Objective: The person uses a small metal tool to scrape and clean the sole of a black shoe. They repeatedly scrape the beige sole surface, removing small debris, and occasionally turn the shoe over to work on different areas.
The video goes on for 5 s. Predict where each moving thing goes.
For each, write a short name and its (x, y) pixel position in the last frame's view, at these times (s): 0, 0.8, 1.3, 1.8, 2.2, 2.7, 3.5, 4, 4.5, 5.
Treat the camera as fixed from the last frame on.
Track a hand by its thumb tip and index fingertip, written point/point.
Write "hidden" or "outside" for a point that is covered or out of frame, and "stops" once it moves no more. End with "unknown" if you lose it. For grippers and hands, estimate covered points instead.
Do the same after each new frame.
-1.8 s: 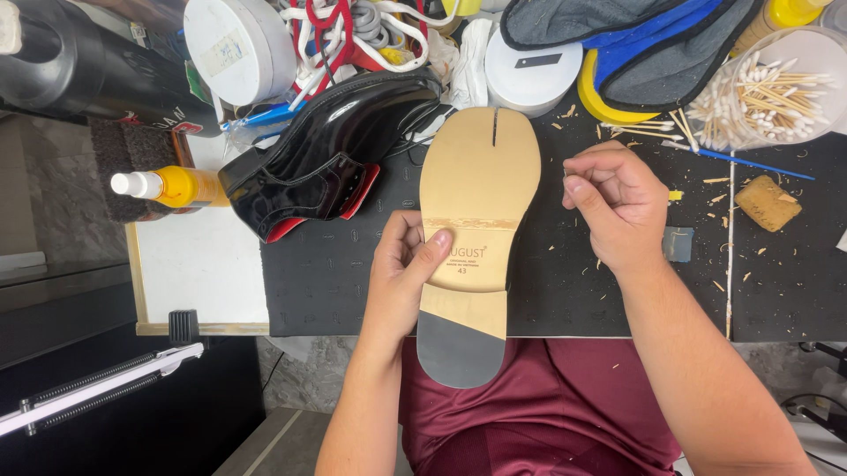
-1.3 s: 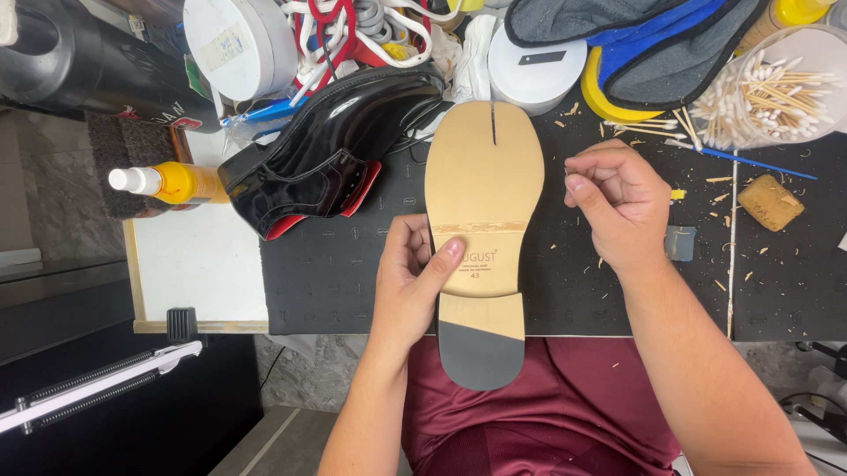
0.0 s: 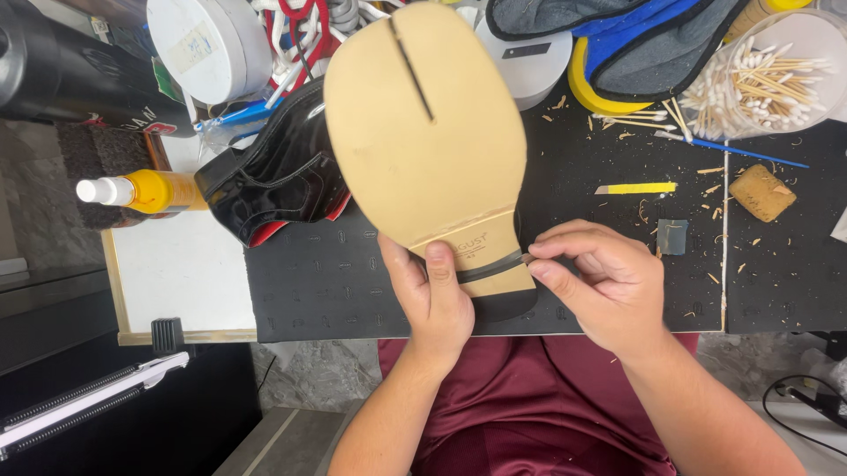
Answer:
black shoe with beige split-toe sole: (443, 178) (448, 172) (448, 172) (450, 172) (461, 227) (452, 262) (443, 257) (448, 258) stops
small metal scraper blade: (527, 257) (531, 254) (531, 254) (533, 253) (556, 236) (518, 141) (491, 130) stops
left hand: (436, 247)/(418, 208) (441, 240)/(417, 197) (442, 238)/(418, 198) (443, 239)/(419, 196) (435, 254)/(407, 207) (430, 260)/(401, 214) stops
right hand: (540, 267)/(539, 252) (547, 263)/(543, 246) (547, 263)/(543, 246) (545, 262)/(544, 243) (570, 243)/(567, 226) (525, 151)/(519, 130) (505, 137)/(497, 125) stops

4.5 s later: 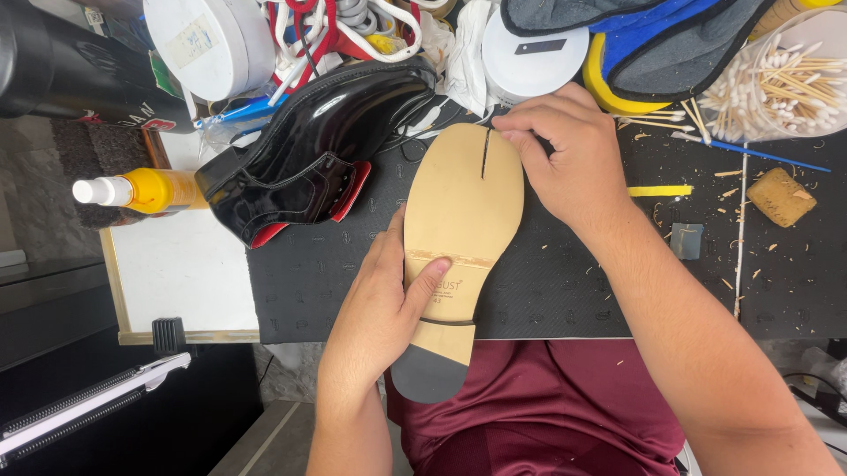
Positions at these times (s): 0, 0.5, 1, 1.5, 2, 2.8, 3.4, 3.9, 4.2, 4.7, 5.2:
black shoe with beige split-toe sole: (453, 258) (456, 259) (458, 259) (460, 258) (459, 258) (461, 258) (466, 260) (469, 260) (470, 259) (479, 259) (481, 260)
small metal scraper blade: (494, 124) (492, 127) (493, 129) (496, 130) (498, 130) (506, 135) (513, 140) (516, 145) (519, 149) (522, 153) (527, 163)
left hand: (445, 257)/(401, 204) (448, 260)/(401, 208) (450, 259)/(404, 208) (449, 252)/(403, 206) (450, 252)/(402, 204) (451, 252)/(403, 206) (458, 258)/(403, 210) (461, 262)/(406, 210) (462, 262)/(408, 211) (471, 267)/(412, 215) (475, 269)/(414, 216)
right hand: (509, 130)/(504, 124) (508, 131)/(503, 125) (511, 134)/(505, 130) (514, 134)/(506, 129) (514, 134)/(506, 129) (520, 140)/(512, 131) (524, 150)/(520, 135) (526, 155)/(524, 139) (529, 157)/(526, 144) (529, 162)/(527, 147) (533, 170)/(531, 158)

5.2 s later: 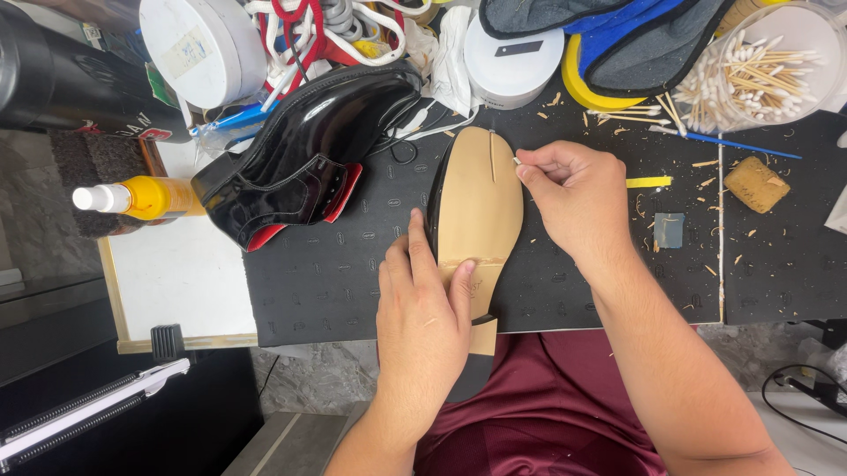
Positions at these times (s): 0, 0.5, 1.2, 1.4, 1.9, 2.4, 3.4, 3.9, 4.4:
black shoe with beige split-toe sole: (474, 255) (476, 233) (469, 226) (469, 227) (471, 225) (473, 226) (463, 224) (457, 226) (453, 228)
small metal scraper blade: (516, 161) (527, 103) (516, 98) (520, 103) (523, 114) (526, 128) (514, 152) (503, 165) (494, 174)
left hand: (469, 264)/(408, 215) (472, 261)/(422, 211) (465, 256)/(422, 206) (465, 257)/(422, 206) (467, 259)/(425, 206) (472, 258)/(428, 208) (472, 261)/(419, 215) (473, 265)/(412, 223) (475, 270)/(410, 230)
right hand: (522, 168)/(521, 157) (536, 120)/(534, 104) (526, 114)/(521, 99) (528, 119)/(527, 102) (531, 125)/(531, 112) (533, 139)/(533, 129) (517, 163)/(518, 157) (506, 176)/(505, 171) (498, 185)/(499, 183)

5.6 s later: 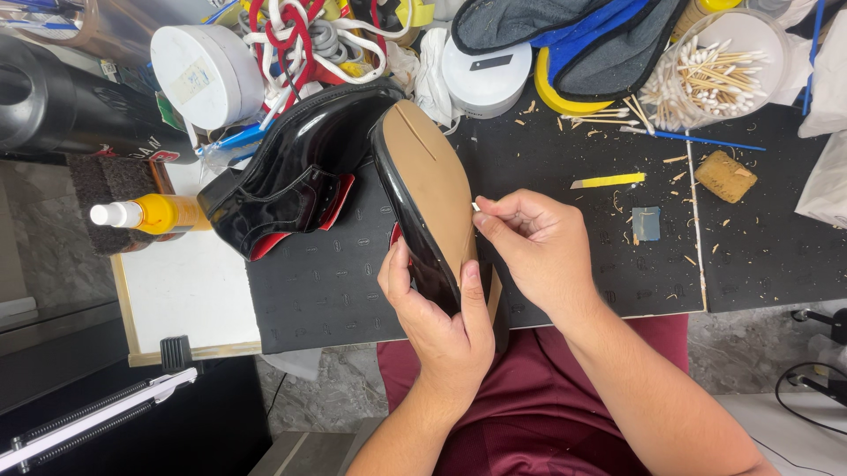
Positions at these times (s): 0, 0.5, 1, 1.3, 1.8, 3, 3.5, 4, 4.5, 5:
black shoe with beige split-toe sole: (438, 231) (436, 231) (438, 231) (432, 239) (456, 248) (461, 241) (473, 280) (470, 267) (466, 204) (456, 212)
small metal scraper blade: (475, 206) (474, 214) (491, 225) hidden hidden (516, 252) hidden hidden hidden (513, 199)
left hand: (472, 268)/(400, 240) (469, 269)/(397, 240) (436, 257)/(392, 216) (404, 261)/(391, 211) (424, 275)/(410, 216) (435, 269)/(410, 212) (466, 277)/(490, 222) (409, 287)/(345, 246) (471, 214)/(346, 172) (468, 224)/(350, 170)
right hand: (481, 218)/(480, 216) (479, 226)/(478, 221) (503, 231)/(502, 208) (549, 221)/(546, 210) (574, 236)/(565, 227) (518, 250)/(527, 242) (539, 227)/(540, 220) (530, 216)/(537, 213) (550, 208)/(554, 204) (525, 208)/(523, 195)

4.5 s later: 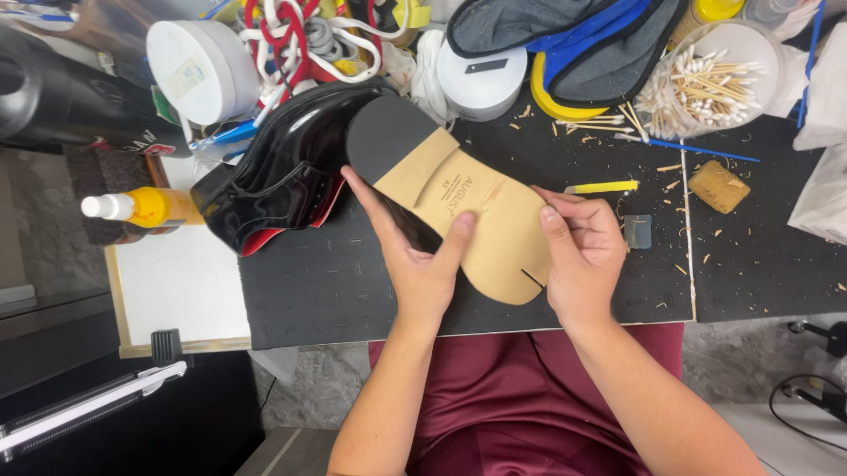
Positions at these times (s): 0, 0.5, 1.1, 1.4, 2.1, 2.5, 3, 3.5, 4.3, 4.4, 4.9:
right hand: (548, 212)/(552, 209) (522, 212)/(521, 198) (513, 209)/(515, 204) (513, 209)/(515, 207) (510, 212)/(515, 207) (512, 210)/(514, 205) (512, 210)/(512, 203) (513, 215)/(515, 208) (519, 221)/(522, 215) (520, 222)/(525, 216) (525, 225)/(529, 221)

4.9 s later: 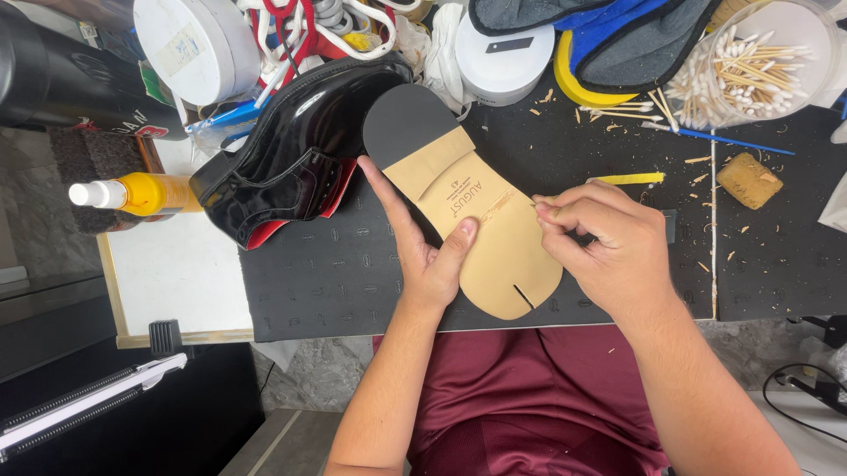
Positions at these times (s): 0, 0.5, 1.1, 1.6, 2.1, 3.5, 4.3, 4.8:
black shoe with beige split-toe sole: (466, 205) (467, 206) (467, 206) (447, 211) (423, 218) (392, 263) (383, 261) (384, 256)
small metal scraper blade: (533, 202) (540, 208) (546, 217) (538, 215) (522, 202) (501, 211) (478, 210) (488, 212)
left hand: (471, 218)/(361, 160) (472, 218)/(361, 160) (471, 219)/(361, 161) (458, 230)/(338, 189) (436, 239)/(307, 218) (412, 277)/(292, 289) (396, 277)/(287, 295) (396, 273)/(290, 292)
right hand: (543, 221)/(548, 217) (546, 225)/(555, 224) (554, 233)/(560, 230) (546, 229)/(551, 226) (530, 218)/(536, 210) (515, 228)/(520, 223) (495, 227)/(499, 221) (502, 228)/(508, 224)

